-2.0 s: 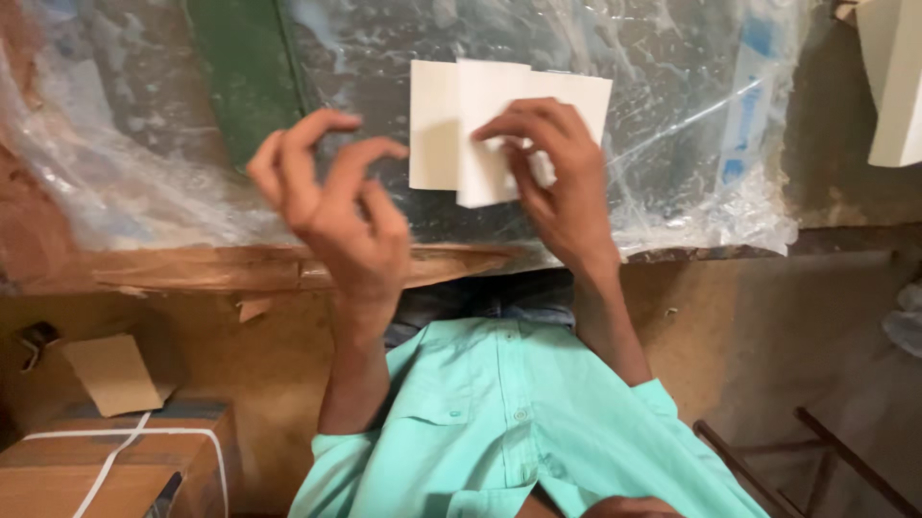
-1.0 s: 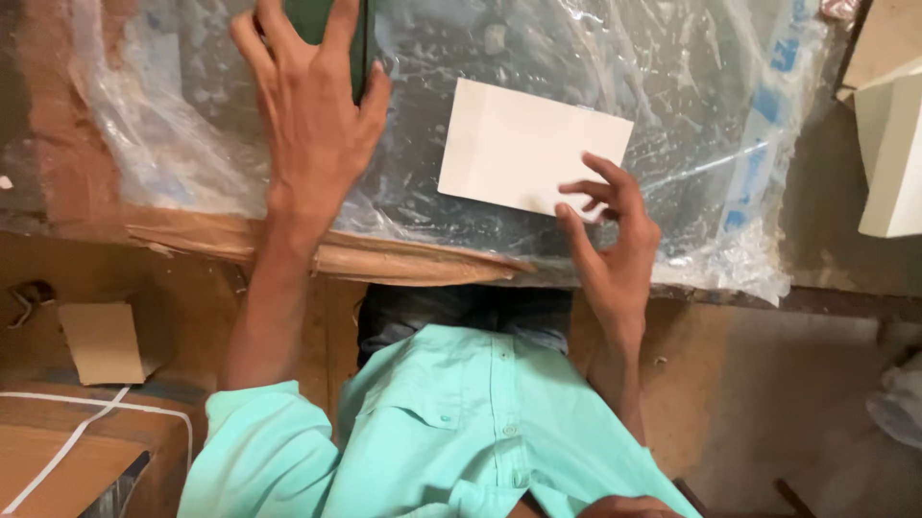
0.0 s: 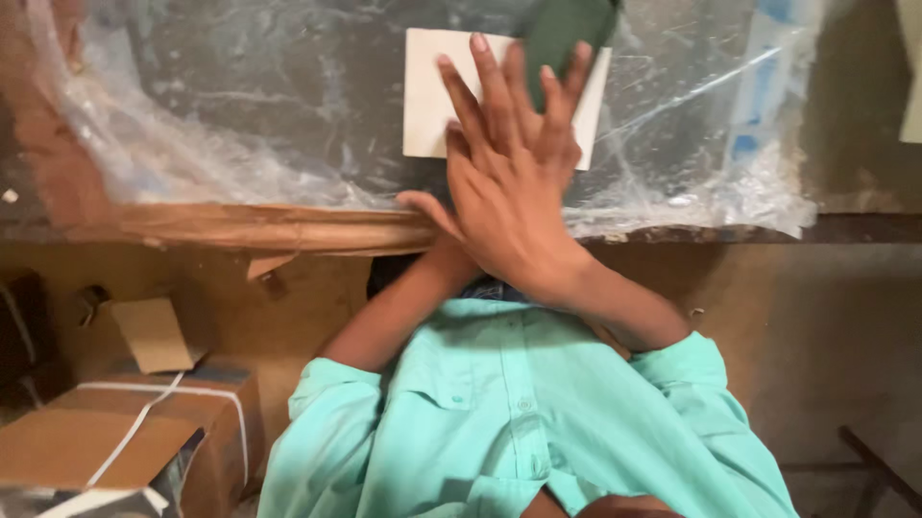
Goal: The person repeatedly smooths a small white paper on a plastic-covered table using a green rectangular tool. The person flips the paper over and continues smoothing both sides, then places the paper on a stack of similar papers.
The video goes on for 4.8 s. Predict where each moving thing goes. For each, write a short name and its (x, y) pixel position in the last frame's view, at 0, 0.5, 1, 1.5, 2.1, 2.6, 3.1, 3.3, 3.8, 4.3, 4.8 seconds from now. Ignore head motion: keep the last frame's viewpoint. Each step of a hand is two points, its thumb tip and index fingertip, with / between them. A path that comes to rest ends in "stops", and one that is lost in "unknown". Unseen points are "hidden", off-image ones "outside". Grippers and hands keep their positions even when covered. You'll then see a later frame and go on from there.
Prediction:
green rectangular tool: (565, 32) (484, 6) (271, 3) (271, 3) (271, 3) (312, 20) (349, 35) (371, 25) (649, 5) outside outside
white paper sheet: (497, 98) (497, 98) (497, 98) (474, 66) hidden hidden hidden hidden hidden hidden hidden
white paper sheet: hidden hidden hidden hidden (480, 70) (480, 70) (480, 70) (480, 70) (480, 70) (480, 70) (458, 55)
left hand: (589, 139)/(606, 69) (498, 74)/outside (456, 131)/(471, 131) (383, 118)/(427, 101) (312, 128)/(333, 79) (361, 0)/outside (391, 110)/outside (448, 120)/(432, 27) (611, 118)/(643, 34) (387, 96)/(387, 73) (332, 145)/(364, 101)
right hand: (402, 197)/(460, 121) (558, 143)/(609, 80) (568, 131)/(597, 75) (508, 118)/(473, 87) (468, 117)/(463, 34) (584, 114)/(603, 81) (538, 163)/(626, 66) (427, 219)/(475, 83) (480, 156)/(558, 59) (567, 130)/(592, 89) (498, 126)/(476, 93)

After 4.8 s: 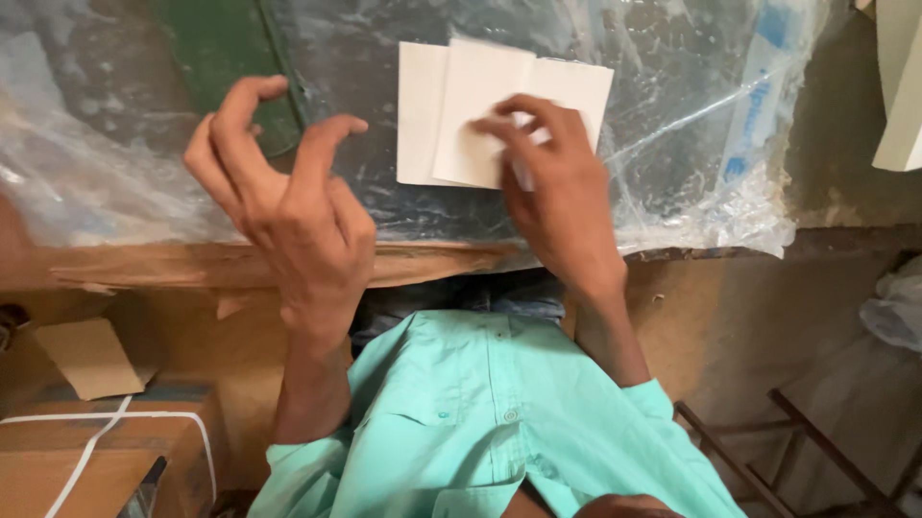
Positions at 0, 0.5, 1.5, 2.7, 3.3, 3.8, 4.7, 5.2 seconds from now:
green rectangular tool: (228, 50) (228, 50) hidden (657, 71) (230, 86) (230, 86) (367, 91) (425, 93)
white paper sheet: hidden (491, 132) (491, 132) (491, 132) (483, 132) (480, 115) hidden hidden
left hand: (324, 191)/(361, 141) (307, 204)/(337, 161) (347, 3)/outside (600, 152)/(642, 66) (416, 167)/(441, 169) (306, 209)/(333, 188) unknown
right hand: (512, 166)/(490, 133) (513, 88)/outside (576, 165)/(625, 104) (524, 213)/(578, 128) (564, 190)/(547, 180) (492, 132)/(524, 122) (566, 174)/(634, 111) (543, 191)/(629, 120)

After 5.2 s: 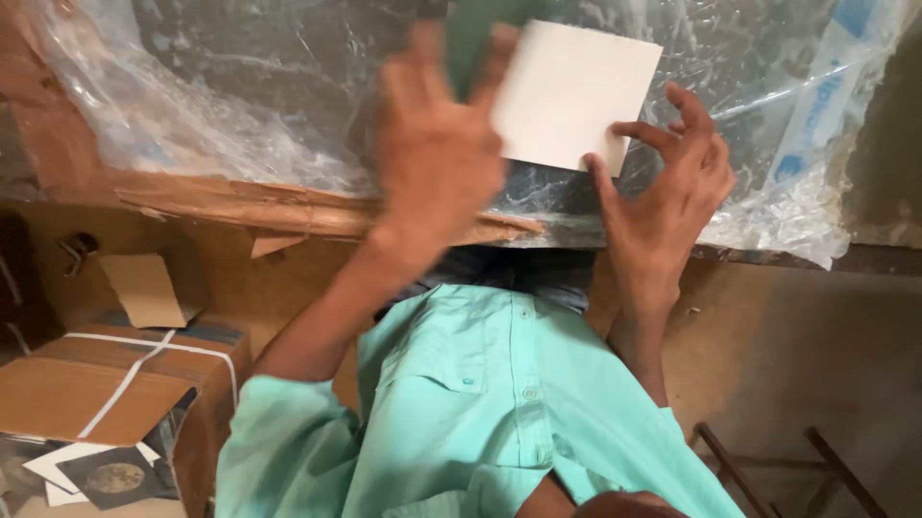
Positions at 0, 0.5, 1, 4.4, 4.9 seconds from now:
green rectangular tool: (478, 29) (751, 61) outside hidden hidden
left hand: (486, 127)/(507, 23) (679, 138)/(749, 71) (370, 18)/outside unknown
right hand: (581, 163)/(678, 90) (446, 204)/(494, 109) (556, 165)/(631, 110) (340, 323)/(338, 322) (350, 327)/(338, 302)

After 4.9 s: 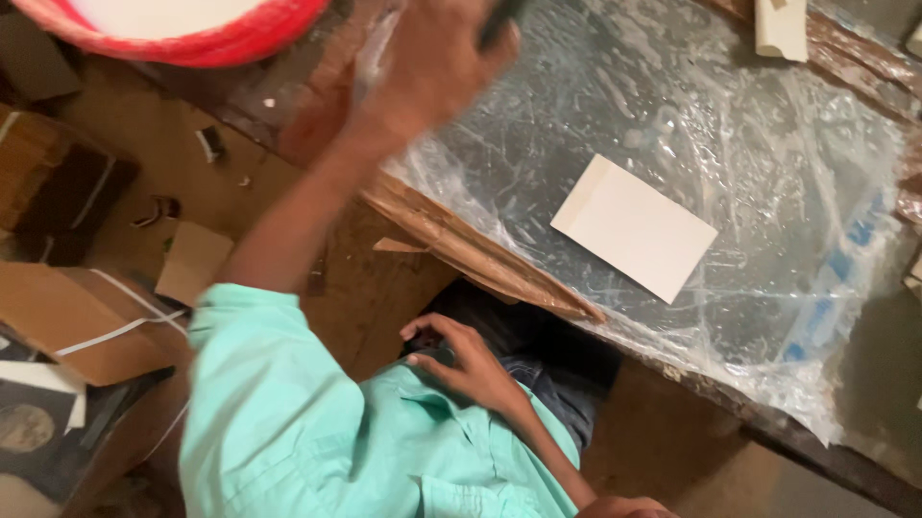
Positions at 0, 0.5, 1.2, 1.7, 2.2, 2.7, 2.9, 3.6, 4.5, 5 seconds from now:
green rectangular tool: hidden (489, 20) (688, 131) (679, 161) (760, 206) (534, 92) (534, 92) (534, 92) (628, 170) (618, 184)
right hand: (415, 358)/(411, 334) (650, 299)/(664, 288) (666, 277)/(727, 247) (580, 275)/(658, 213) (630, 264)/(701, 235) (669, 285)/(697, 273) (669, 251)/(665, 229) (666, 231)/(730, 190) (658, 278)/(718, 248) (565, 277)/(626, 230)

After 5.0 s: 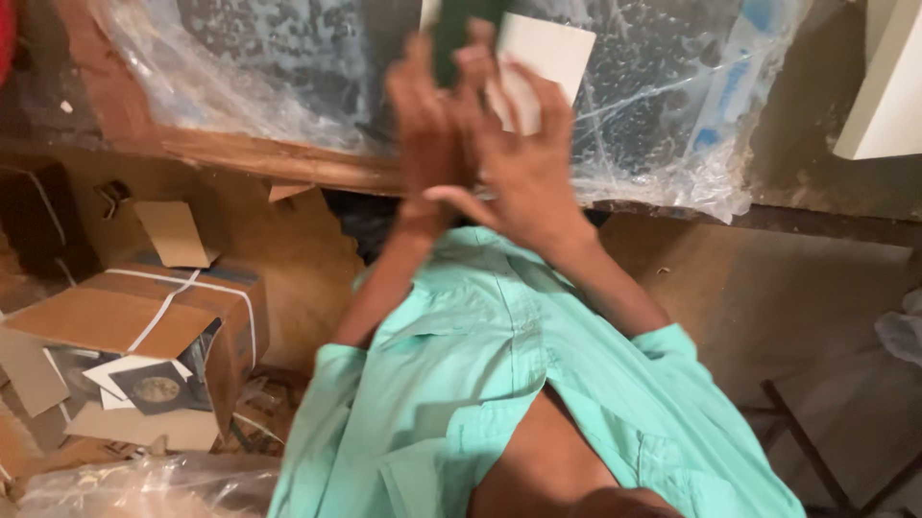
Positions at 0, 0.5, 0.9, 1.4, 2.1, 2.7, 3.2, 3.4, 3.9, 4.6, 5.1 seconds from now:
green rectangular tool: (465, 29) (685, 67) outside outside outside (536, 41) (559, 39) (655, 72) outside outside outside
white paper sheet: (526, 60) (526, 60) (526, 60) outside hidden hidden hidden hidden hidden hidden hidden
white paper sheet: hidden hidden hidden hidden (495, 64) (495, 64) (495, 64) (495, 64) (495, 64) (495, 64) (510, 50)
left hand: (471, 95)/(467, 34) (635, 129)/(670, 68) (360, 5)/outside (436, 88)/(457, 72) (314, 94)/(312, 43) (508, 115)/(535, 44) (542, 118)/(571, 65) (608, 126)/(663, 79) (357, 21)/outside (474, 104)/(487, 98) (471, 100)/(485, 96)
right hand: (439, 176)/(482, 94) (495, 122)/(528, 56) (580, 84)/(595, 50) (576, 87)/(573, 66) (475, 40)/outside (540, 123)/(604, 65) (415, 155)/(460, 78) (433, 144)/(472, 77) (561, 92)/(588, 53) (560, 93)/(603, 54) (575, 83)/(585, 49)

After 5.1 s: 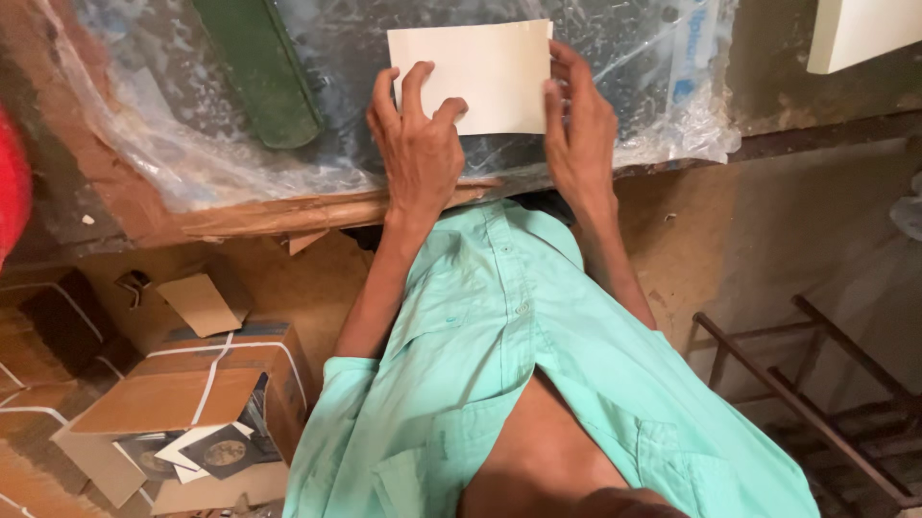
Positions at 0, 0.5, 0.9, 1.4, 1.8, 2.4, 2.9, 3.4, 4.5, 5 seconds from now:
green rectangular tool: (256, 65) (256, 65) (256, 65) (300, 78) (337, 88) (671, 73) (283, 65) (280, 78) (280, 78) (444, 28)
white paper sheet: (471, 79) (435, 76) hidden hidden hidden hidden hidden hidden hidden hidden
left hand: (447, 122)/(460, 114) (301, 167)/(318, 143) (315, 183)/(325, 156) unknown
right hand: (549, 84)/(552, 47) (454, 101)/(443, 73) (441, 36)/outside (545, 128)/(585, 63) (525, 155)/(578, 81) (428, 180)/(464, 99) (559, 114)/(586, 74) (586, 119)/(588, 87) (465, 78)/outside (552, 135)/(613, 54)

